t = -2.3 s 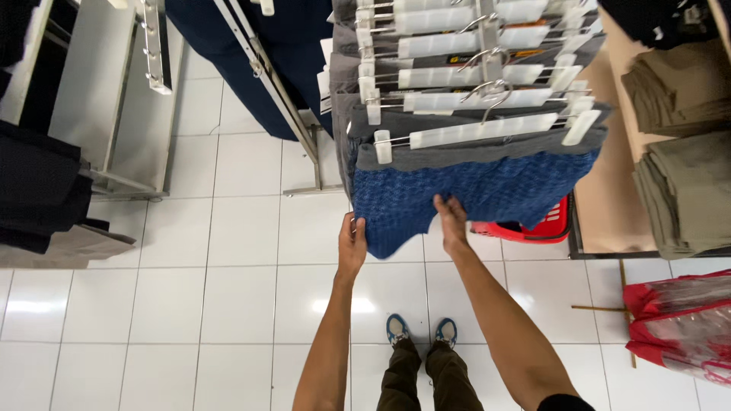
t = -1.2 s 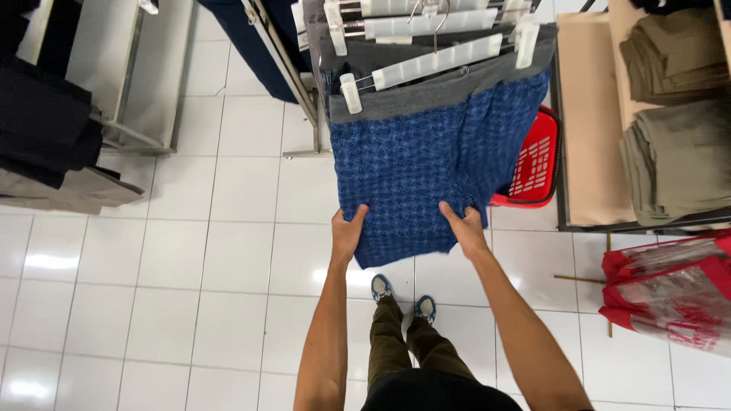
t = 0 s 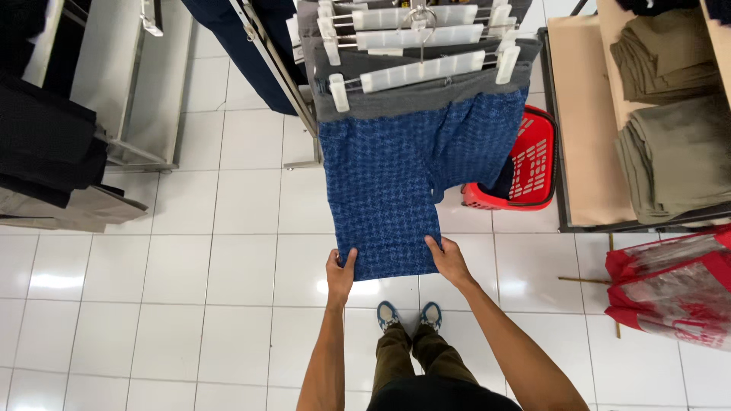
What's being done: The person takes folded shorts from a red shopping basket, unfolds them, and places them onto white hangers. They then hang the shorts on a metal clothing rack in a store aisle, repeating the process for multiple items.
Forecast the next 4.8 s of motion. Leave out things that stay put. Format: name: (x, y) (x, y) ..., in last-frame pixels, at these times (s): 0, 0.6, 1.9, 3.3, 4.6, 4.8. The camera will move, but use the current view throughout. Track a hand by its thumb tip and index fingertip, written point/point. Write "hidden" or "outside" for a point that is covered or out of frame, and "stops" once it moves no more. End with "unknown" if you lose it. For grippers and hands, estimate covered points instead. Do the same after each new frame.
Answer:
blue patterned shorts on white hanger: (411, 154) (418, 130) (428, 151) (431, 147) (423, 131) (423, 131)
left hand: (358, 245)/(353, 254) (351, 211)/(347, 200) (393, 183)/(394, 186) (429, 223)/(419, 227) (368, 133)/(373, 129) (345, 72)/(351, 65)
right hand: (426, 238)/(424, 253) (468, 211)/(464, 199) (502, 173)/(496, 190) (504, 193)/(526, 183) (548, 85)/(539, 76) (541, 18)/(533, 8)

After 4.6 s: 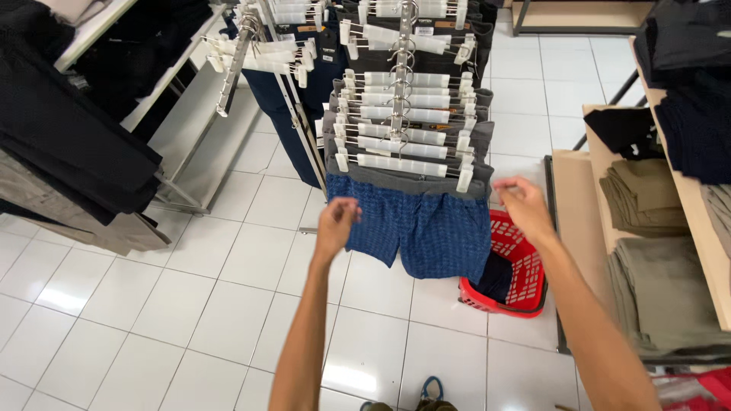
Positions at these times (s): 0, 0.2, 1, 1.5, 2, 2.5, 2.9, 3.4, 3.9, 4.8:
gray shorts on white hanger: hidden hidden (398, 81) (402, 52) stops
gray shorts on white hanger: (405, 90) (405, 90) (405, 90) (405, 90) (405, 90) (400, 68) (398, 55) stops
gray shorts on white hanger: (405, 100) (405, 100) (405, 100) (405, 100) (405, 100) (405, 100) (405, 100) (403, 92) (406, 87) (404, 74)
gray shorts on white hanger: (404, 115) (404, 115) (404, 115) (404, 115) (404, 115) (404, 115) (404, 115) (404, 115) (404, 115) (403, 96)
left hand: (354, 208)/(359, 206) (342, 162)/(347, 158) (373, 88)/(374, 82) (377, 51)/(378, 51) (377, 82)/(372, 75) (375, 76)/(377, 78) (373, 93)/(369, 84) (367, 99)/(365, 100) (369, 91)/(365, 94) (369, 108)/(366, 104)
right hand: (500, 198)/(494, 190) (489, 150)/(484, 142) (442, 90)/(440, 86) (443, 57)/(442, 54) (429, 90)/(430, 87) (443, 78)/(438, 76) (433, 99)/(435, 92) (444, 102)/(443, 95) (445, 93)/(447, 88) (448, 111)/(456, 113)

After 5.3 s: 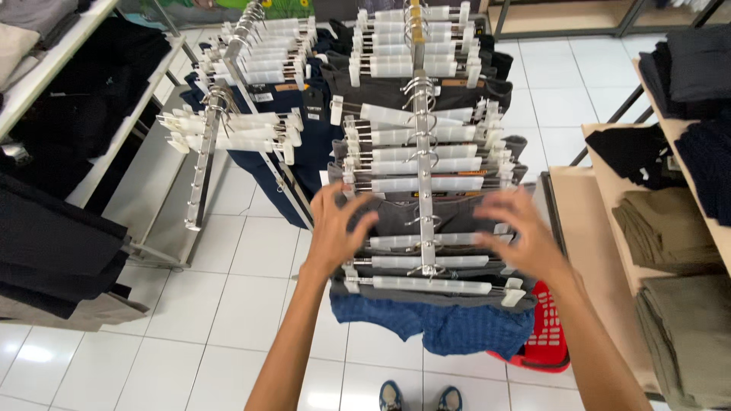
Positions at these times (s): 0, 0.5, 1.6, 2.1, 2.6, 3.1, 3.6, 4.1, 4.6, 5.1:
blue patterned shorts on white hanger: (432, 315) (432, 315) (432, 315) (432, 315) (429, 301) (430, 288) stops
gray shorts on white hanger: (426, 243) (425, 234) (426, 208) stops
dark shorts on white hanger: (429, 266) (429, 266) (427, 247) (428, 227) stops
left hand: (380, 221)/(371, 202) (379, 246)/(383, 242) (383, 250)/(384, 244) (383, 251)/(372, 225) (377, 260)/(381, 251) (365, 235)/(365, 236) (373, 119)/(373, 98) (378, 116)/(376, 108) stops
right hand: (473, 245)/(475, 220) (478, 233)/(468, 225) (478, 254)/(474, 244) (472, 260)/(475, 235) (489, 269)/(485, 254) (478, 238)/(481, 230) (444, 133)/(445, 132) (442, 125)/(448, 128) (441, 125)/(452, 121) (475, 145)/(495, 110)

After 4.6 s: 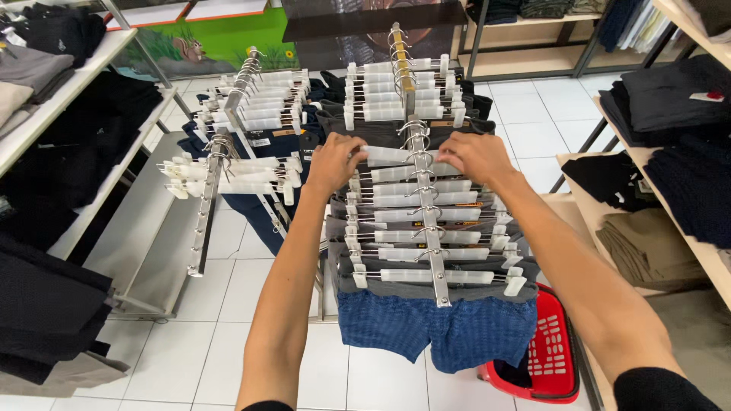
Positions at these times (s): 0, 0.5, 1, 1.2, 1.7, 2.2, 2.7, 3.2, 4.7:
empty white clip hanger: (411, 156) (418, 154) (415, 158) (415, 158) (416, 156) (415, 158) (430, 149) (469, 132) (495, 215)
empty white clip hanger: (400, 155) (409, 156) (406, 160) (405, 160) (410, 164) stops
left hand: (373, 156)/(371, 149) (373, 154)/(373, 146) (376, 164)/(371, 155) (377, 150)/(367, 159) (378, 170)/(362, 180) (375, 171)/(374, 169) (382, 169)/(387, 160) (377, 167)/(381, 164) (360, 173)/(362, 139)
right hand: (432, 161)/(442, 157) (465, 179)/(480, 146) (463, 164)/(466, 162) (456, 159)/(464, 164) (451, 156)/(458, 170) (441, 150)/(443, 153) (465, 143)/(459, 142) (507, 123)/(503, 124) (591, 197)/(569, 198)

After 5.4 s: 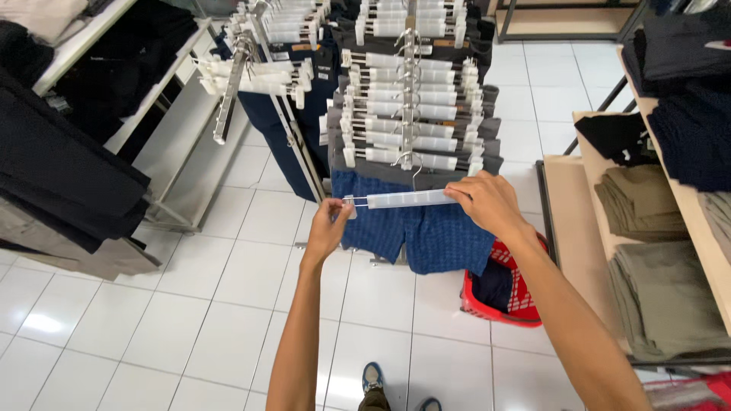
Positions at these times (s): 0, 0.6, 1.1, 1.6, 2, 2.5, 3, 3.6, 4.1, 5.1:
left hand: (354, 205)/(347, 203) (342, 206)/(339, 189) (340, 186)/(338, 171) (344, 187)/(343, 173) (342, 184)/(343, 170) (343, 190)/(343, 177) (341, 193)/(341, 181) (366, 286)/(372, 279) (425, 327)/(431, 324) (497, 282)/(484, 277)
right hand: (445, 195)/(443, 198) (457, 224)/(457, 214) (452, 217)/(454, 206) (459, 211)/(465, 197) (461, 209)/(466, 193) (465, 209)/(468, 196) (462, 209)/(464, 197) (464, 300)/(462, 294) (506, 352)/(506, 342) (527, 286)/(529, 291)

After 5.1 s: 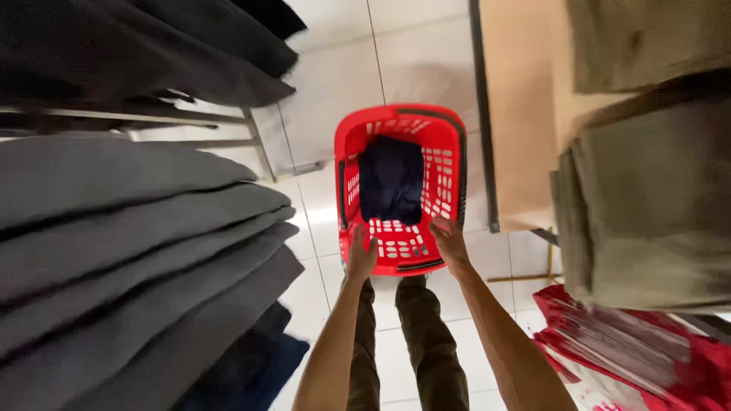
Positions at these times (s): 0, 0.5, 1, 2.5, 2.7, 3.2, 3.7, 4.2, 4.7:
folded navy shorts: (391, 180) (393, 170) (395, 171) (397, 189) (398, 194) (399, 189) (397, 192) (401, 195) (420, 245)
left hand: (380, 232)/(364, 217) (387, 196)/(364, 176) (385, 187)/(369, 177) (395, 198)/(374, 190) (392, 198)/(367, 194) (386, 212)/(378, 194) (397, 231)/(366, 209) (391, 211)/(379, 206) (379, 288)/(382, 261)
right hand: (428, 223)/(435, 215) (405, 190)/(412, 180) (397, 173)/(423, 168) (415, 198)/(429, 194) (411, 201)/(429, 203) (416, 214)/(420, 190) (402, 228)/(432, 213) (417, 226)/(421, 225) (489, 279)/(470, 262)

